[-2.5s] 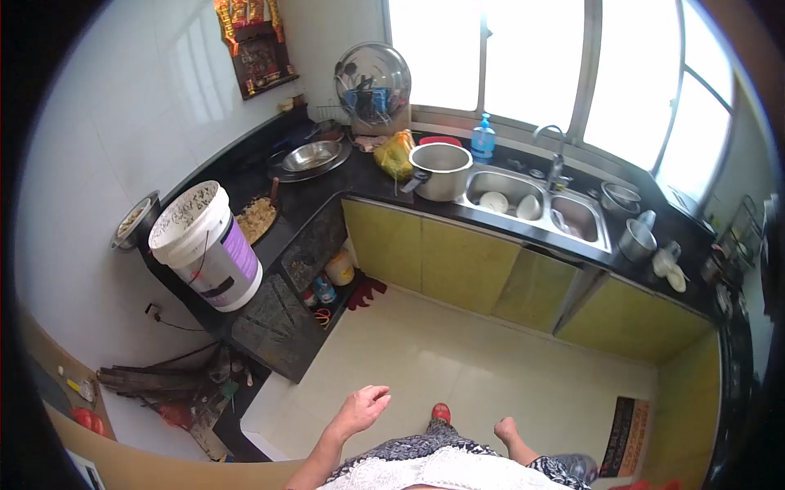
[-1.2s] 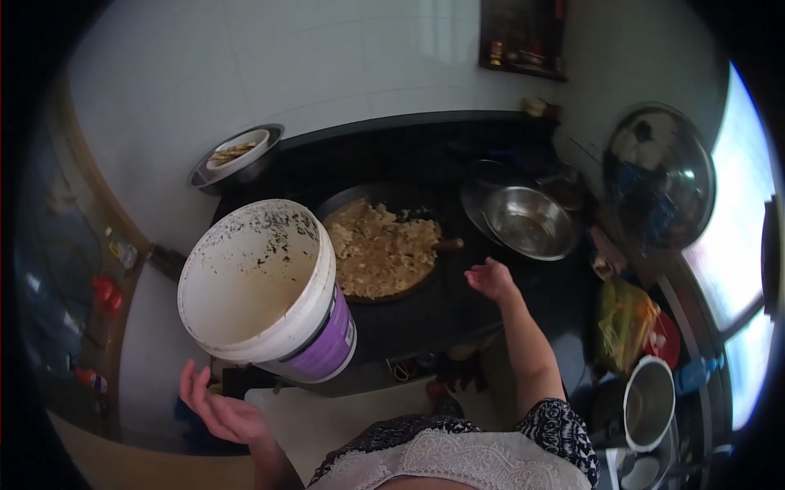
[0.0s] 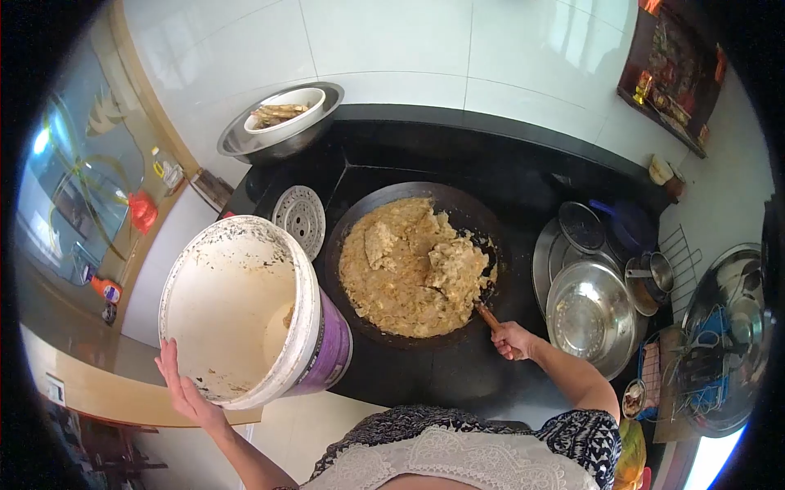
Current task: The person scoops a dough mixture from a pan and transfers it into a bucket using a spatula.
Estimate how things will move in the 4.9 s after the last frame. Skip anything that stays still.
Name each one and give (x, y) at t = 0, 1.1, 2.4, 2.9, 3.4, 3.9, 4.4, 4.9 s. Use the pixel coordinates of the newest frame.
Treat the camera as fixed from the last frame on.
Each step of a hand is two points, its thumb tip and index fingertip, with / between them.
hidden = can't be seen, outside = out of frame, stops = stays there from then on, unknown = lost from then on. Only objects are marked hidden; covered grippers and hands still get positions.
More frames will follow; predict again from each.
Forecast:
metal spatula with wooden handle: (473, 300) (319, 266) (471, 256) (482, 255) (477, 262) (474, 261) (446, 243) (380, 262)
left hand: (185, 376)/(175, 345) (194, 376)/(173, 354) (196, 388)/(180, 352) (199, 390)/(185, 353) (203, 392)/(185, 355) (202, 390)/(188, 357) (198, 392)/(188, 362) (200, 387)/(189, 369)
right hand: (496, 340)/(501, 337) (420, 336)/(428, 331) (494, 288)/(496, 291) (488, 273)/(487, 279) (487, 288)/(488, 289) (484, 286)/(486, 293) (467, 285)/(469, 249) (409, 279)/(388, 248)

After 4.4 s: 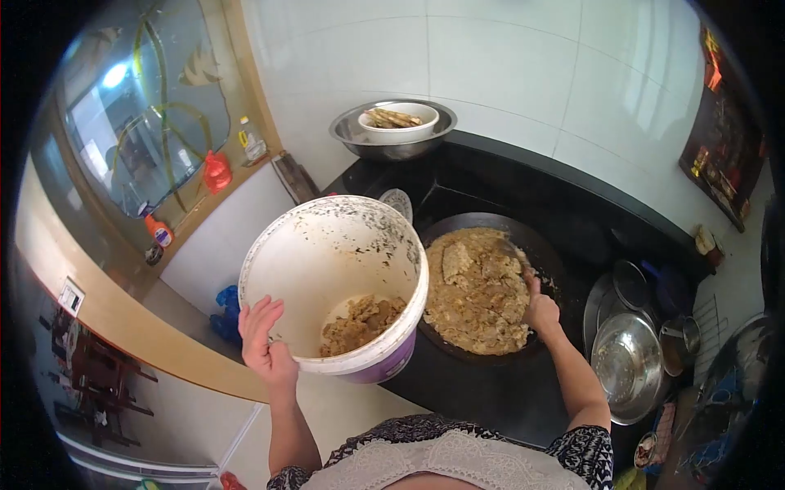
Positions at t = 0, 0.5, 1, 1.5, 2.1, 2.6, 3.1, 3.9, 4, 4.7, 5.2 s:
metal spatula with wooden handle: (526, 269) (466, 273) hidden hidden hidden hidden hidden (492, 297) (497, 301) (480, 264) (484, 250)
right hand: (535, 311)/(542, 279) (485, 296)/(473, 264) (514, 293)/(520, 297) (456, 290)/(464, 296) (435, 282)/(439, 285) (436, 281)/(437, 282) (482, 295)/(484, 304) (503, 312)/(505, 319) (501, 316)/(501, 323) (483, 275)/(482, 281) (485, 257)/(485, 262)

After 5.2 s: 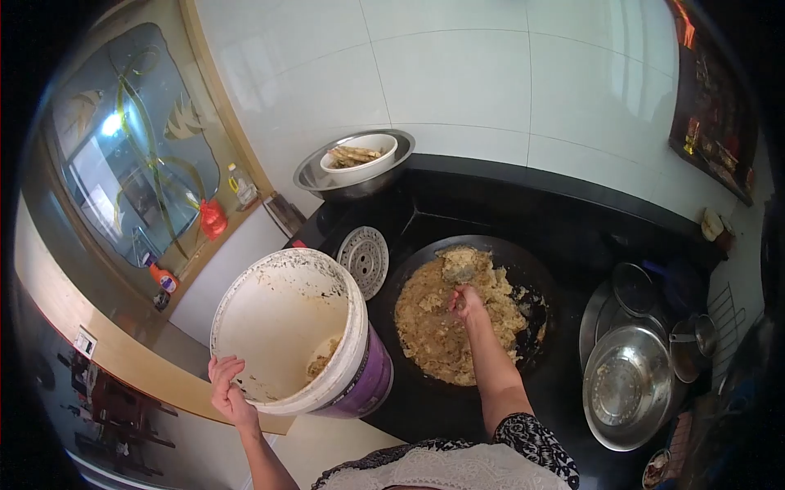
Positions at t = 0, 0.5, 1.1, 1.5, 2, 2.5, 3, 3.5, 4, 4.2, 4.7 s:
metal spatula with wooden handle: (459, 278) (462, 275) (468, 318) (461, 291) (466, 296) (520, 321) (469, 368) (455, 365) (433, 357) (420, 343) (421, 352)
left hand: (240, 385)/(245, 369) (242, 386)/(247, 369) (242, 386)/(246, 369) (241, 385)/(245, 369) (243, 385)/(247, 369) (370, 443)/(385, 438) (415, 441)/(421, 439) (398, 438)/(406, 438) unknown
right hand: (461, 286)/(460, 291) (466, 288)/(467, 295) (477, 331)/(479, 338) (470, 300)/(470, 305) (472, 313)/(471, 318) (526, 365)/(535, 360) (505, 367)/(527, 355) (473, 360)/(489, 344) (451, 369)/(458, 363) (441, 357)/(440, 350) (431, 366)/(434, 375)

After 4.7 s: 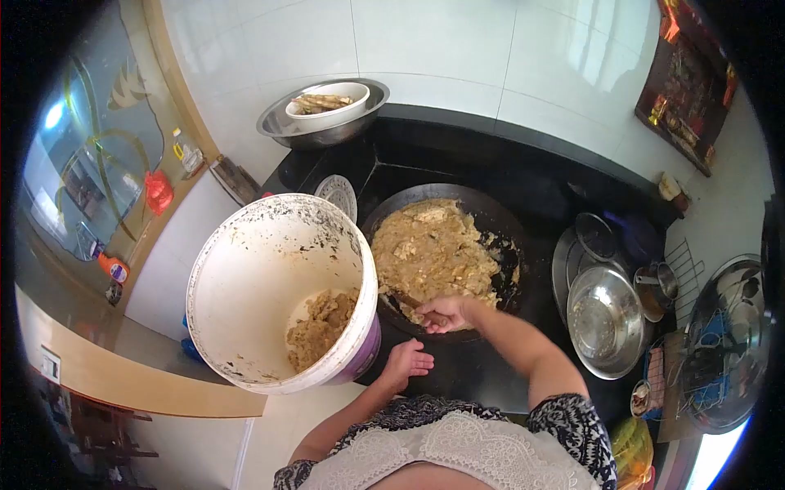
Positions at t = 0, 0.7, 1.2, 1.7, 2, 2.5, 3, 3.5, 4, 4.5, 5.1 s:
metal spatula with wooden handle: (408, 301) (403, 304) (407, 307) (415, 305) (436, 297) (509, 270) (513, 298) (493, 312) (451, 289) (456, 283) (463, 244)
left hand: (420, 340)/(429, 349) (427, 302)/(431, 308) (433, 308)/(440, 316) (449, 316)/(456, 323) (472, 313)/(477, 320) (468, 336)/(473, 350) (439, 354)/(444, 359) (422, 361)/(428, 366) (409, 362)/(415, 366) (415, 366)/(419, 369) (405, 394)/(416, 390)
right hand: (421, 314)/(424, 323) (420, 318)/(422, 322) (424, 327)/(425, 334) (440, 334)/(443, 339) (461, 332)/(467, 337) (529, 316)/(535, 316) (514, 329)/(517, 335) (506, 337)/(513, 339) (460, 311)/(469, 314) (475, 313)/(477, 316) (503, 291)/(499, 296)

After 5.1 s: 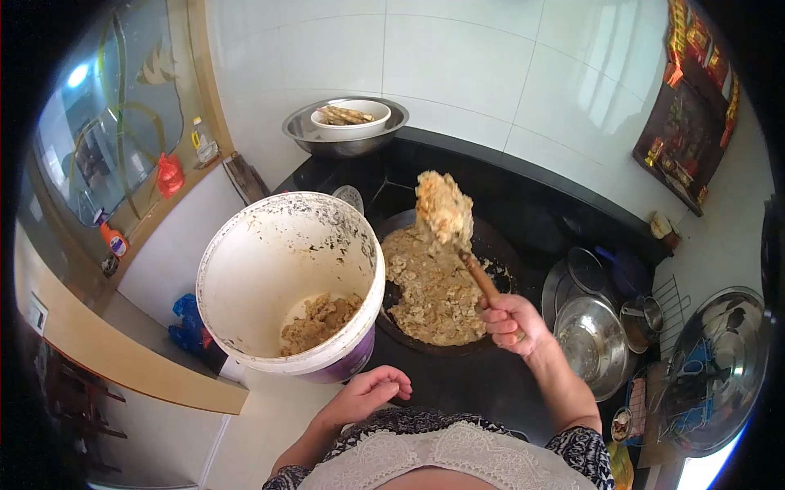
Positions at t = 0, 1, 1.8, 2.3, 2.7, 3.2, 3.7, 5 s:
metal spatula with wooden handle: (466, 255) (424, 223) (473, 309) (472, 316) (471, 313) (464, 322) (460, 325) (461, 311)
left hand: (400, 387)/(410, 385) (340, 359)/(377, 343) (326, 438)/(331, 437) (99, 340)/(79, 341) unknown
right hand: (498, 299)/(494, 303) (478, 315)/(467, 308) (500, 342)/(498, 322) (491, 339)/(496, 340) (486, 331)/(479, 311) (476, 343)/(480, 346) (466, 339)/(468, 344) (475, 308)/(483, 294)

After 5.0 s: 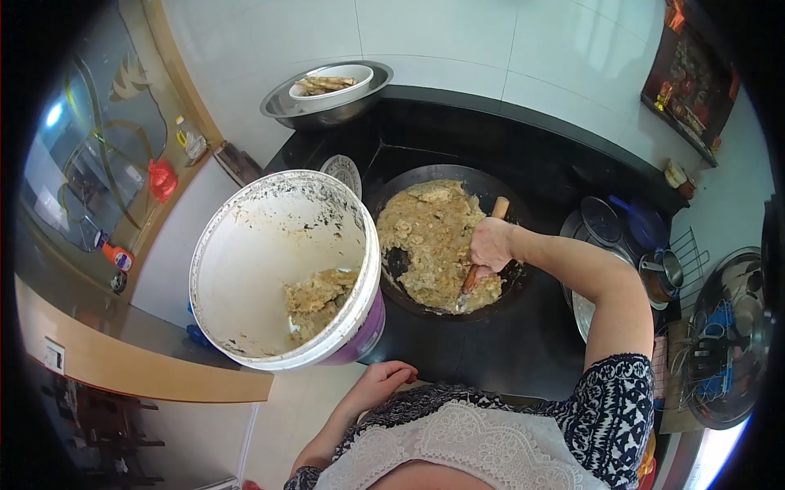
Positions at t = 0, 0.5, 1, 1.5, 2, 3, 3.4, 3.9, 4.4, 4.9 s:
metal spatula with wooden handle: (471, 277) (445, 285) (436, 292) (437, 289) (429, 296) (415, 309) (414, 309) (420, 307) (450, 285) (496, 217)
left hand: (413, 373)/(419, 373) (428, 360)/(432, 362) (431, 365)/(429, 366) (474, 295)/(463, 298) (445, 309)/(436, 314) (416, 335)/(412, 345) (410, 338)/(408, 345) (426, 330)/(419, 342) (415, 383)/(416, 369) (302, 412)/(318, 411)
right hand: (486, 272)/(493, 256) (443, 302)/(445, 298) (429, 345)/(425, 338) (451, 283)/(427, 287) (425, 297)/(413, 301) (405, 311)/(406, 313) (403, 313)/(403, 315) (412, 311)/(412, 316) (457, 292)/(470, 301) (510, 239)/(505, 244)

